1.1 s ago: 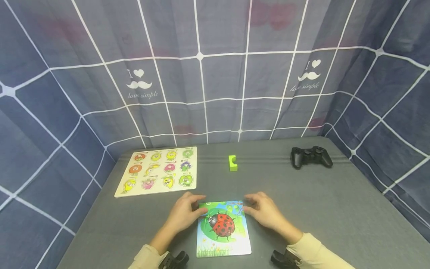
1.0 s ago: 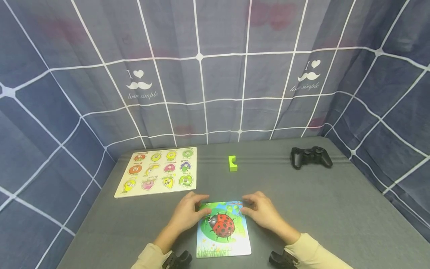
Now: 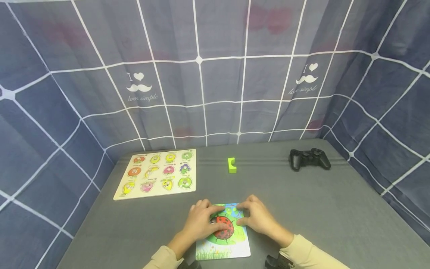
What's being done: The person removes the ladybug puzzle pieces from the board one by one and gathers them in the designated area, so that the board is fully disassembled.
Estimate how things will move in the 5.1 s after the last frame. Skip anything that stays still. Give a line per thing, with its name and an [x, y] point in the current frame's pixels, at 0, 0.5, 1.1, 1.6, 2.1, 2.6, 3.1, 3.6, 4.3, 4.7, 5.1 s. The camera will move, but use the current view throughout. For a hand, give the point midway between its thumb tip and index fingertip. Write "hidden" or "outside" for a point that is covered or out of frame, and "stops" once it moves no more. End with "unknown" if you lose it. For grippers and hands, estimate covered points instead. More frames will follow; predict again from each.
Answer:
ladybug puzzle board: [222, 230] [222, 230] [223, 230] [222, 230] [222, 231] [222, 231] [222, 231] [222, 230] [211, 226] stops
blue and green corner puzzle piece: [234, 211] [234, 212] [234, 211] [232, 211] [231, 211] [229, 212] [231, 211] [259, 205] [285, 200] stops
left hand: [225, 220] [223, 220] [223, 222] [223, 222] [223, 222] [223, 221] [223, 222] [223, 221] [212, 217] stops
right hand: [236, 218] [235, 219] [236, 218] [232, 219] [231, 219] [228, 220] [229, 221] [257, 207] [284, 205] unknown

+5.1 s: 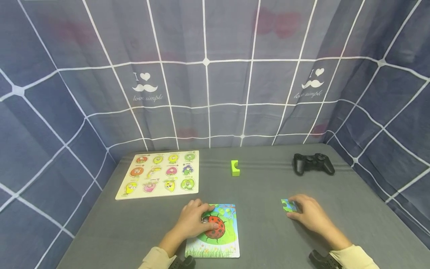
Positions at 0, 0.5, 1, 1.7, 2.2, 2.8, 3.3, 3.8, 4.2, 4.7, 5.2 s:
right hand: [288, 209] [245, 214] [230, 217] [219, 216] [219, 220] [218, 222] [218, 222] [217, 221] stops

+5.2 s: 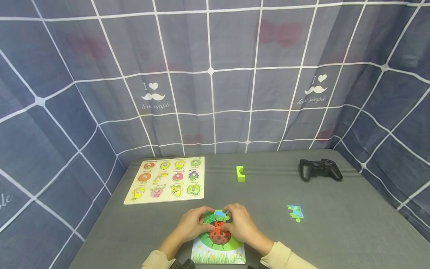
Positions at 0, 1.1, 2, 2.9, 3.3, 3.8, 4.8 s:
blue, green and red edge puzzle piece: [218, 217] [278, 215] [271, 211] [270, 212] [271, 211] [271, 212] [276, 213]
right hand: [221, 222] [281, 221] [275, 214] [274, 215] [273, 215] [275, 215] [279, 210]

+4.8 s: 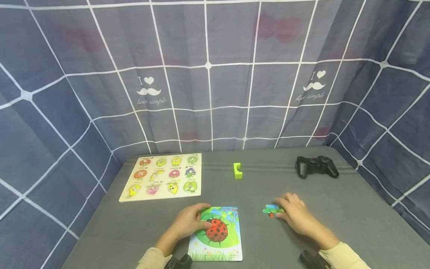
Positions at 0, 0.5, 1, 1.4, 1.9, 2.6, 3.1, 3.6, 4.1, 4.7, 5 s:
ladybug puzzle board: [216, 233] [216, 233] [216, 235] [215, 234] [208, 235] stops
green corner puzzle piece with ladybug eye: hidden hidden [204, 216] [204, 216] [196, 217] [196, 218] [196, 218] [196, 217] [204, 211] [278, 200] [269, 202]
left hand: [210, 218] [210, 219] [208, 219] [206, 222] [196, 225] [196, 225] [196, 224] [196, 222] stops
right hand: [276, 208] [270, 207] [209, 224] [208, 226] [199, 229] [198, 230] [197, 224] [197, 224] [206, 215] [282, 203] [273, 206]

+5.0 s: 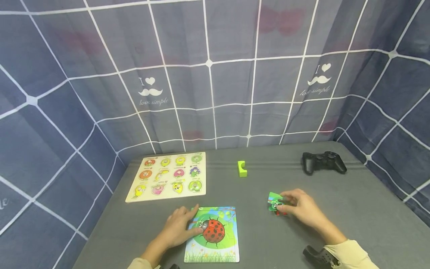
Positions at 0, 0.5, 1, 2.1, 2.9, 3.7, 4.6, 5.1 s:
green corner puzzle piece with ladybug eye: [275, 200] [260, 208] [258, 211] stops
left hand: [199, 220] [199, 221] [199, 221] [199, 222] [211, 242] [215, 243] stops
right hand: [279, 204] [262, 211] [261, 213] [261, 213] [224, 248] [228, 243] stops

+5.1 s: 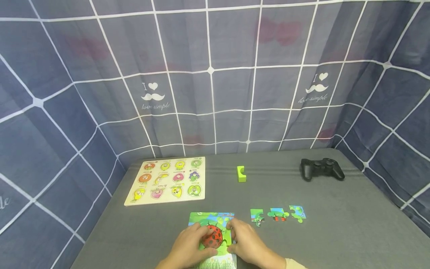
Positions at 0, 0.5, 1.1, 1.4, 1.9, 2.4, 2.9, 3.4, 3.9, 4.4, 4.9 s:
red and lime puzzle piece: [225, 237] [268, 226] [316, 234] [308, 231] stops
right hand: [225, 244] [271, 232] [321, 241] [312, 237] [310, 236] [309, 236] [311, 236] [310, 235] [302, 231] [232, 243] [218, 246]

